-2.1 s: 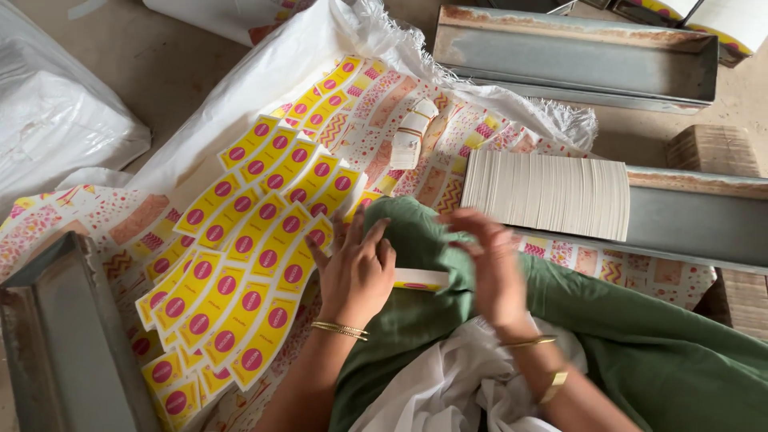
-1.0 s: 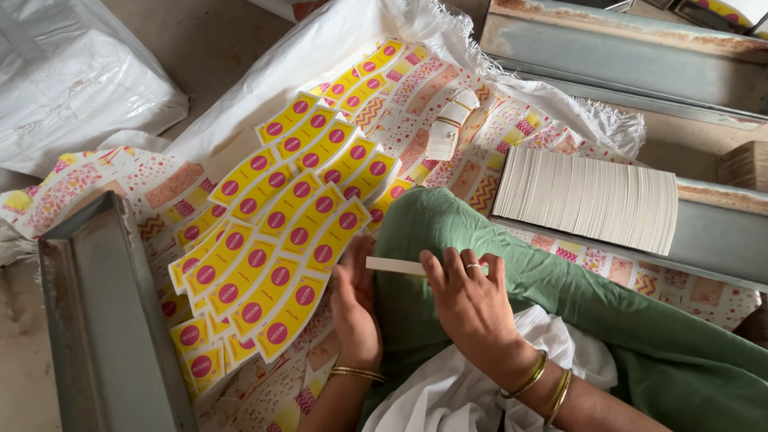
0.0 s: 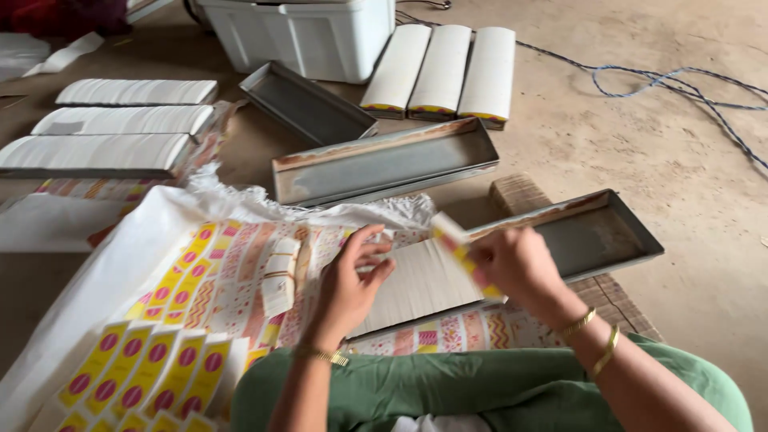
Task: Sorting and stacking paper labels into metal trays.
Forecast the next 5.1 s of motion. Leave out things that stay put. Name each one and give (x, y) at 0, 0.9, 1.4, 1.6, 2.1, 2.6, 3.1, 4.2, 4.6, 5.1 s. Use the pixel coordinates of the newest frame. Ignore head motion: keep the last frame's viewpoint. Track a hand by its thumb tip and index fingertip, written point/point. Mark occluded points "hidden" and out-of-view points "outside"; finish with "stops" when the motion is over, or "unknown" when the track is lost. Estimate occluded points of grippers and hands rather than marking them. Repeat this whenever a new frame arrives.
left hand: (393, 265)/(380, 228) (490, 281)/(477, 248) (495, 288)/(473, 241) (490, 297)/(477, 248) (134, 393)/(117, 383) (91, 343)/(72, 353) (111, 328)/(92, 341) (107, 315)/(109, 321) (109, 317)/(84, 303) outside
right hand: (473, 264)/(472, 266) (475, 244)/(478, 243) (479, 251)/(469, 234) (484, 256)/(474, 234) (475, 246)/(479, 234) (249, 380)/(230, 363) (110, 394)/(101, 358) (101, 394)/(100, 350) (112, 368)/(106, 352) outside/(174, 407)

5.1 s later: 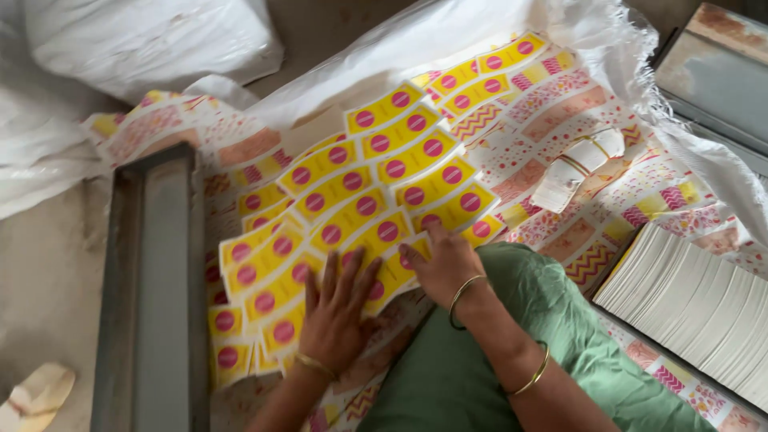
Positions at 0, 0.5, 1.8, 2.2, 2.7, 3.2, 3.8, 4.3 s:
bunch of yellow and pink paper labels: (367, 242) (374, 236) (357, 243) (368, 237) (506, 371) (489, 342) (571, 422) outside
left hand: (386, 316)/(366, 255) (409, 288)/(392, 239) (318, 253)/(294, 224) (312, 255)/(293, 227) (336, 282)/(315, 249) (462, 329)/(449, 299) outside/(537, 400) outside/(559, 429)
right hand: (403, 245)/(425, 225) (426, 224)/(431, 223) (344, 232)/(375, 212) (367, 212)/(392, 201) (518, 323)/(533, 285) (550, 384)/(538, 378) (603, 415)/(622, 400) outside/(593, 419)

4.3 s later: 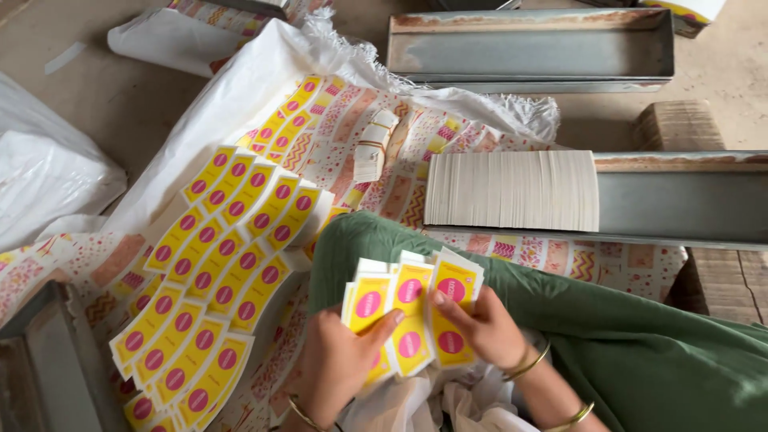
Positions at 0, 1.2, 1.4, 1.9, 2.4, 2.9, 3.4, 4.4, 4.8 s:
bunch of yellow and pink paper labels: (410, 318) (408, 304) (412, 309) (418, 293) (346, 273) (440, 281) (439, 288) (467, 273) (340, 299)
left hand: (397, 315)/(386, 310) (384, 310)/(386, 290) (395, 320)/(405, 288) (399, 299)/(402, 276) (328, 279)/(322, 243) (442, 268)/(427, 267) (426, 258)/(420, 264) (479, 275)/(444, 222) (334, 317)/(320, 283)
right hand: (435, 300)/(427, 298) (452, 281)/(443, 270) (450, 292)/(436, 286) (469, 278)/(452, 268) (506, 258)/(495, 259) (462, 267)/(446, 262) (460, 266)/(447, 265) (480, 269)/(451, 255) (401, 328)/(422, 248)

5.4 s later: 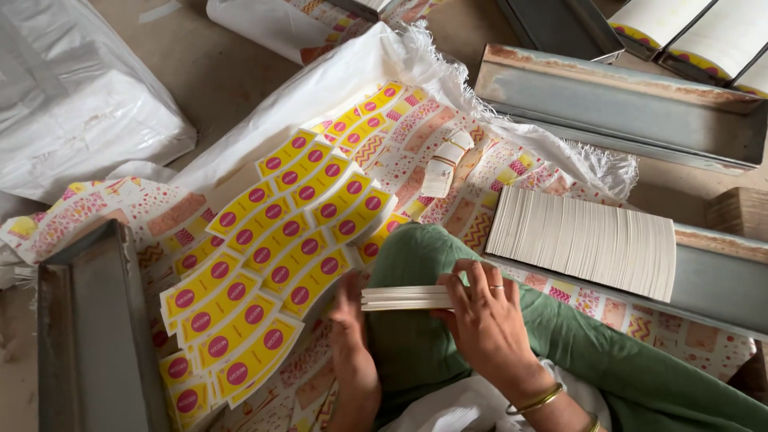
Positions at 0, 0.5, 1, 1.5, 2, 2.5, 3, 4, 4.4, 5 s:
bunch of yellow and pink paper labels: (414, 298) (420, 302) (437, 307) (427, 306) (411, 296) (415, 304) (419, 289) (690, 235) (694, 241) (692, 242)
left hand: (342, 315)/(354, 282) (388, 288)/(373, 244) (429, 274)/(413, 232) (402, 269)/(397, 239) (336, 287)/(353, 259) (350, 294)/(362, 258) (421, 308)/(420, 267) (631, 224)/(650, 191) (693, 269)/(706, 226) (690, 261)/(692, 201)
right hand: (439, 312)/(441, 278) (434, 316)/(437, 288) (506, 284)/(447, 250) (445, 326)/(436, 289) (421, 313)/(427, 283) (424, 316)/(430, 286) (429, 299)/(438, 277) (693, 230)/(706, 240) (712, 215)/(699, 232) (689, 230)/(686, 214)

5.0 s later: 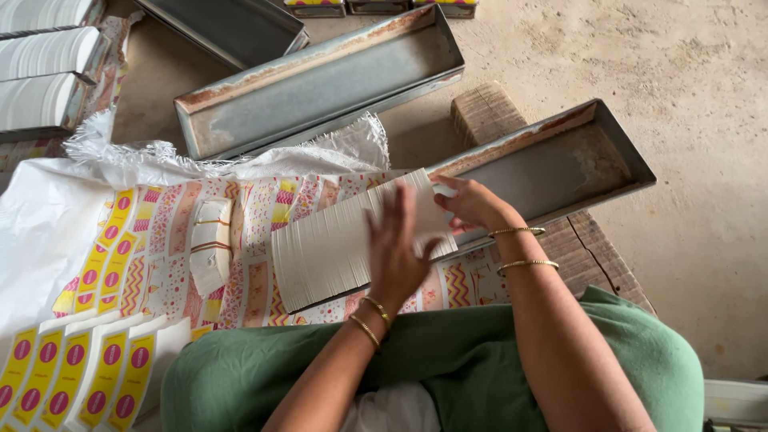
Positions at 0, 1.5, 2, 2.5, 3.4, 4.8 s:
left hand: (440, 239)/(407, 188) outside/(90, 429) outside outside outside outside

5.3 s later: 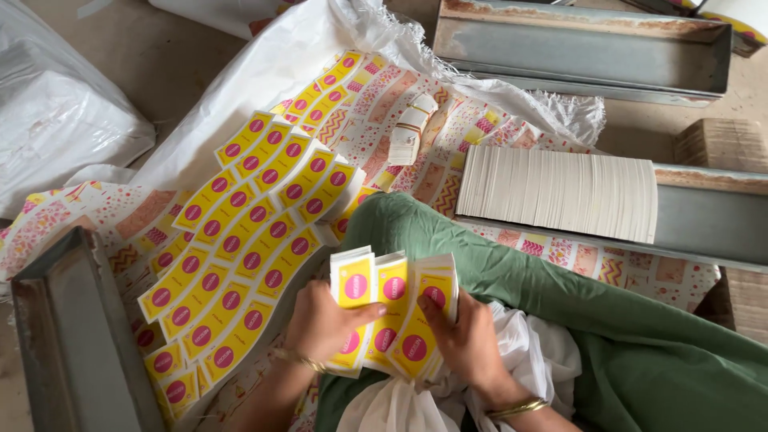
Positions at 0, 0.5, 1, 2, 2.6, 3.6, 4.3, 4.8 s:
thick bunch of yellow and pink paper labels: (390, 312) (403, 313) (435, 303) (447, 301) (368, 285) (393, 295) (385, 293) (360, 280)
left hand: (383, 312)/(368, 302) (376, 303)/(377, 279) (431, 293)/(416, 280) (408, 280)/(388, 236) (292, 314)/(315, 263) (389, 268)/(375, 238) (390, 303)/(367, 243) (361, 289)/(346, 245)
right hand: (423, 302)/(427, 301) (471, 294)/(453, 294) (451, 284)/(449, 275) (442, 291)/(443, 265) (388, 305)/(385, 258) (487, 269)/(455, 237) (401, 319)/(397, 274) (387, 295)/(387, 259)

